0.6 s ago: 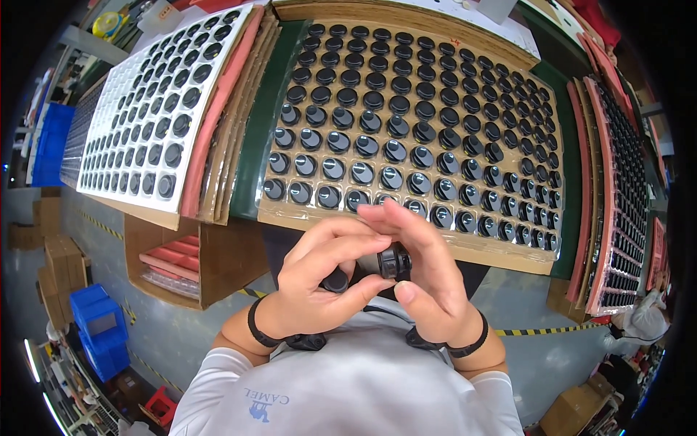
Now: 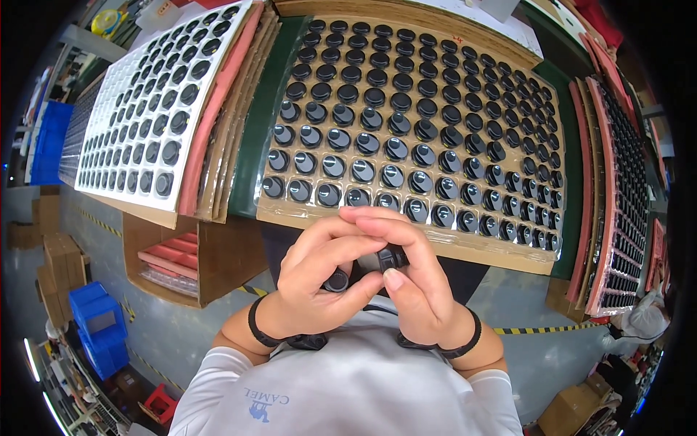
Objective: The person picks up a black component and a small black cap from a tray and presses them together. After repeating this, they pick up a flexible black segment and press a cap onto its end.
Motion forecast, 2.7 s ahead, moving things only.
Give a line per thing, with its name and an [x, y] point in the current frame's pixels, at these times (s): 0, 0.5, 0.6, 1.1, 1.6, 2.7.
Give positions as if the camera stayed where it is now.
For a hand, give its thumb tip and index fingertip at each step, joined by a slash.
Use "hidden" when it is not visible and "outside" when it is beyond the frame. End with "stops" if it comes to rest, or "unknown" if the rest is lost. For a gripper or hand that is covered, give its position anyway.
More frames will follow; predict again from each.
small black cap: [337, 281] [338, 281] [338, 280] [330, 265] stops
left hand: [376, 274]/[380, 239] [376, 273]/[380, 240] [377, 273]/[379, 240] [380, 268]/[354, 245] [380, 261]/[371, 243] [384, 277]/[376, 247]
right hand: [391, 273]/[363, 222] [391, 274]/[363, 222] [393, 272]/[362, 223] [388, 280]/[390, 234] [397, 267]/[402, 230] [394, 262]/[398, 231]

